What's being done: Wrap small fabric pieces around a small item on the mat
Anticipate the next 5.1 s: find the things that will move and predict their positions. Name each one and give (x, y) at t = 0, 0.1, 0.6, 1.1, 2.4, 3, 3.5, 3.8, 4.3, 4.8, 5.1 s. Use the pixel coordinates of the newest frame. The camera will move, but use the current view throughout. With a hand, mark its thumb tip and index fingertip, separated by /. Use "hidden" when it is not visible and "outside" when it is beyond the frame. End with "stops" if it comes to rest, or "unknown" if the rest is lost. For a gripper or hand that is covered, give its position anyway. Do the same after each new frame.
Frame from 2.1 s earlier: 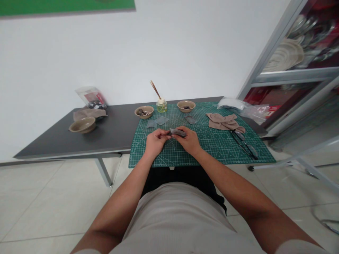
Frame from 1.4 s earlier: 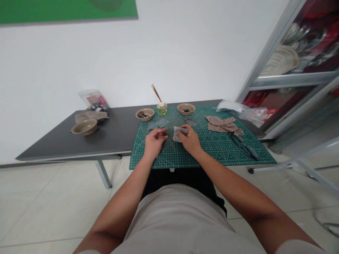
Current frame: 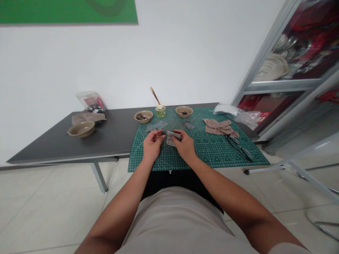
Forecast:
small dark workpiece: (163, 133) (163, 134) (165, 134) (164, 134) (172, 141) stops
left hand: (165, 136)/(162, 132) (164, 136)/(163, 132) (167, 137)/(164, 134) (166, 137)/(163, 132) (168, 144)/(171, 140) stops
right hand: (173, 137)/(173, 131) (173, 138)/(174, 132) (174, 136)/(174, 137) (173, 138)/(173, 131) (172, 143)/(171, 144) (170, 144)/(169, 145) (172, 143)/(171, 144) stops

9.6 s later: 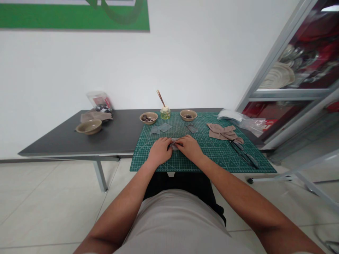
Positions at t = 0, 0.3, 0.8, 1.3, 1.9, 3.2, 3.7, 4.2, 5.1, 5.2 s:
grey-brown sandpaper piece: (175, 143) (176, 142) (174, 144) (173, 142) (172, 142) (173, 143) (176, 143) (184, 129) (177, 128) (177, 128)
small dark workpiece: (176, 143) (175, 146) (176, 143) (173, 144) (172, 145) (172, 144) (167, 141) (161, 137) stops
left hand: (170, 146)/(173, 145) (171, 146)/(173, 144) (170, 147)/(173, 143) (170, 147)/(173, 141) (170, 148)/(173, 136) (171, 147)/(174, 141) (169, 142)/(169, 139) (164, 139)/(163, 135) stops
right hand: (175, 145)/(174, 145) (175, 148)/(174, 150) (176, 145)/(174, 145) (174, 146)/(172, 147) (172, 148)/(171, 150) (173, 146)/(173, 146) (174, 148)/(178, 138) (181, 132)/(181, 131) (183, 128)/(179, 127) (183, 129)/(179, 127)

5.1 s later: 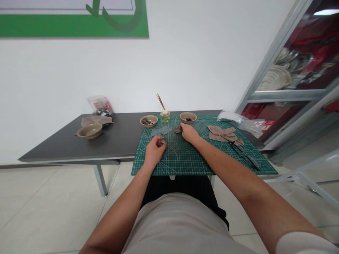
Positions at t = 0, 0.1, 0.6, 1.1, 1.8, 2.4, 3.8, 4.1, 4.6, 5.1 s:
grey sandpaper piece: (165, 130) (165, 130) (165, 130) (162, 128) (172, 130) (184, 133) (172, 137) stops
small dark workpiece: (163, 141) (163, 141) (163, 141) (162, 141) (160, 140) (168, 138) stops
left hand: (166, 143)/(164, 140) (166, 143)/(165, 140) (165, 143)/(165, 141) (164, 143)/(164, 141) (162, 139)/(158, 138) (171, 138)/(169, 137) stops
right hand: (183, 131)/(179, 129) (183, 131)/(179, 130) (166, 131)/(165, 125) (161, 133)/(161, 125) unknown

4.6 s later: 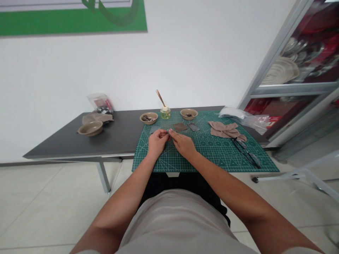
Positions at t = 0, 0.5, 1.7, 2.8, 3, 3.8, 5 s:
left hand: (169, 135)/(168, 134) (169, 135)/(168, 135) (168, 134)/(166, 130) (169, 136)/(168, 137) (169, 135)/(168, 136) (169, 137)/(168, 139) (169, 137)/(167, 140)

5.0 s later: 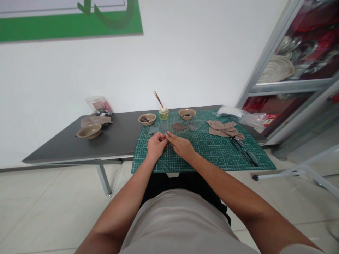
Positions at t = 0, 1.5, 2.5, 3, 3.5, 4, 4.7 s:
grey sandpaper piece: (167, 134) (176, 136) (177, 136) (177, 136) (177, 137) stops
left hand: (168, 138)/(166, 141) (168, 137)/(168, 131) (168, 139)/(170, 136) stops
right hand: (173, 143)/(164, 135) (174, 137)/(169, 133) (172, 138)/(169, 134) (173, 137)/(171, 135) (173, 138)/(171, 136) stops

